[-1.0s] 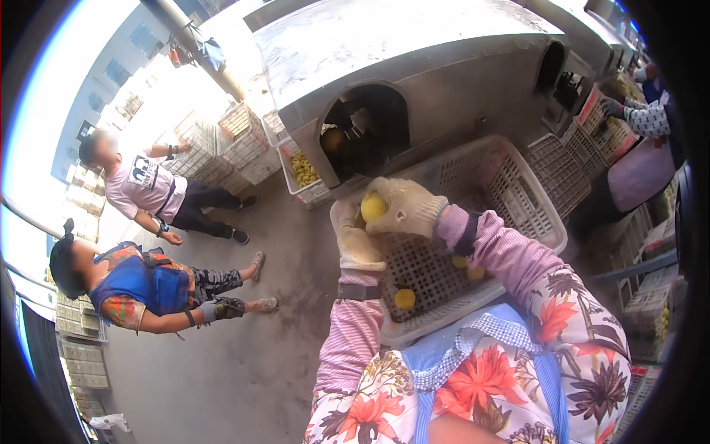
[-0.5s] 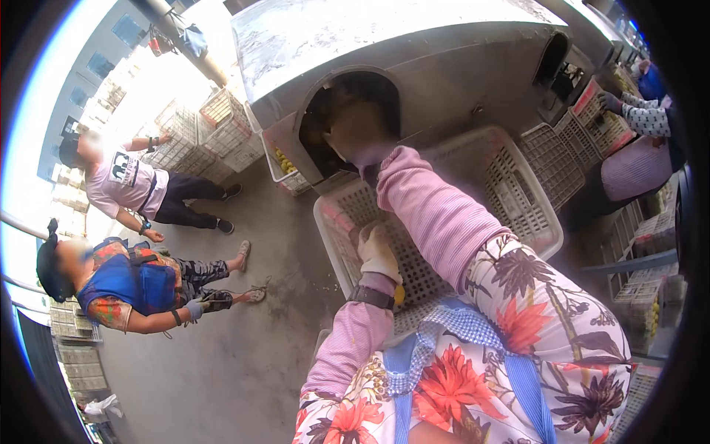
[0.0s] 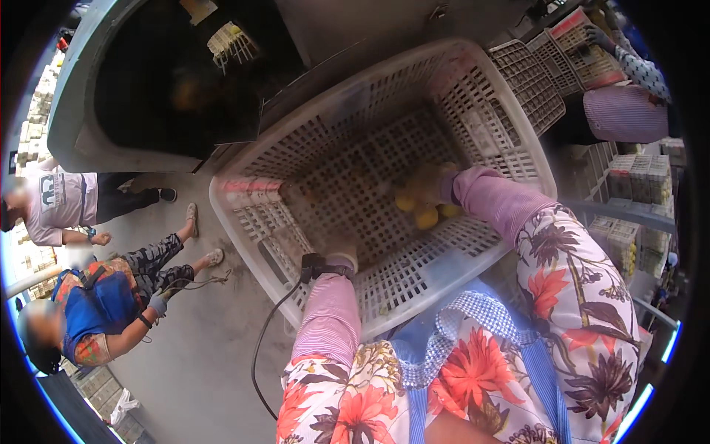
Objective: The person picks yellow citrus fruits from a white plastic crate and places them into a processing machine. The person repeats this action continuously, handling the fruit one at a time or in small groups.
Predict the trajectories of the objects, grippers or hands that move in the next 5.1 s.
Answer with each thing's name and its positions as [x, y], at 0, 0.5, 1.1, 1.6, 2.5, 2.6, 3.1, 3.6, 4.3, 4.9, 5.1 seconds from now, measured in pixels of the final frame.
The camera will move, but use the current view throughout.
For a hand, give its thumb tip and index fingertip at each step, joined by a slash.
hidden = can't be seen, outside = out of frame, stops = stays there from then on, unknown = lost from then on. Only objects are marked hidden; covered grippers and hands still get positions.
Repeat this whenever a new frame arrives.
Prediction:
yellow citrus fruit: [349, 252] [355, 220] [288, 240] [230, 222] [175, 113] [155, 103] hidden hidden hidden hidden hidden
yellow citrus fruit: [406, 200] [354, 171] [255, 97] hidden hidden hidden hidden hidden hidden hidden hidden
yellow citrus fruit: hidden hidden hidden hidden hidden hidden hidden hidden [403, 125] [329, 177] [321, 191]
greenish-yellow citrus fruit: hidden hidden hidden hidden hidden hidden [468, 196] [468, 196] [418, 202] [266, 222] [243, 262]
orange-yellow citrus fruit: [426, 216] [426, 216] [426, 216] [426, 216] [426, 216] [426, 216] [426, 216] [426, 216] [391, 227] [320, 249] [302, 279]
left hand: [355, 249]/[346, 236] [340, 195]/[345, 183] [264, 185]/[263, 167] [285, 178]/[241, 158] [243, 179]/[237, 162] [269, 179]/[266, 166] [435, 229]/[445, 207] [369, 207]/[367, 189] [437, 204]/[433, 185] [279, 202]/[264, 174] [266, 223]/[239, 187]
right hand: [402, 202]/[404, 196] [366, 182]/[348, 152] [251, 130]/[256, 65] [197, 84]/[213, 35] [229, 108]/[243, 38] [203, 99]/[221, 31] [434, 177]/[446, 151] [459, 198]/[449, 178] [429, 118]/[383, 121] [341, 203]/[320, 138] [322, 218]/[313, 155]

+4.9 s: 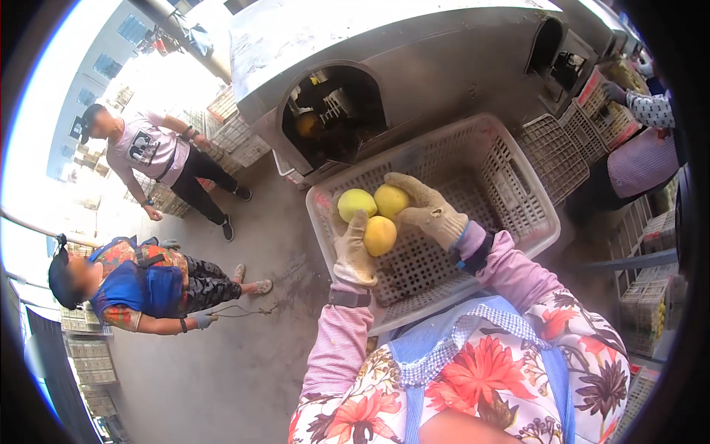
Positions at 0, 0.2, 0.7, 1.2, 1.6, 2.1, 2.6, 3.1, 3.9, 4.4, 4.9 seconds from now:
yellow citrus fruit: [390, 201] [383, 214] [338, 137] hidden hidden hidden hidden hidden hidden hidden hidden
greenish-yellow citrus fruit: [356, 205] [343, 216] [307, 209] [355, 217] hidden hidden hidden hidden hidden hidden hidden
orange-yellow citrus fruit: [379, 235] [367, 248] [334, 240] [368, 249] [347, 221] [363, 179] [326, 102] hidden hidden hidden hidden
yellow citrus fruit: [398, 224] [398, 224] [398, 224] [398, 224] [398, 224] [398, 224] [398, 224] [400, 226] [347, 208] [340, 203] [350, 187]
yellow citrus fruit: hidden hidden hidden hidden [414, 213] [414, 213] [414, 213] [413, 206] [371, 174] hidden hidden
left hand: [357, 211]/[348, 196] [348, 219]/[332, 199] [299, 220]/[324, 199] [345, 209]/[349, 191] [315, 209]/[333, 196] [370, 201]/[357, 184] [400, 233]/[392, 221] [410, 232]/[400, 220] [348, 207]/[329, 202] [344, 205]/[329, 191] [339, 191]/[343, 183]
right hand: [395, 215]/[388, 178] [381, 230]/[381, 191] [335, 148]/[342, 117] [358, 228]/[349, 187] [336, 135]/[343, 107] [354, 199]/[364, 155] [351, 155]/[357, 128] [415, 209]/[408, 202] [365, 194]/[371, 158] [327, 123]/[339, 108] [347, 208]/[350, 157]

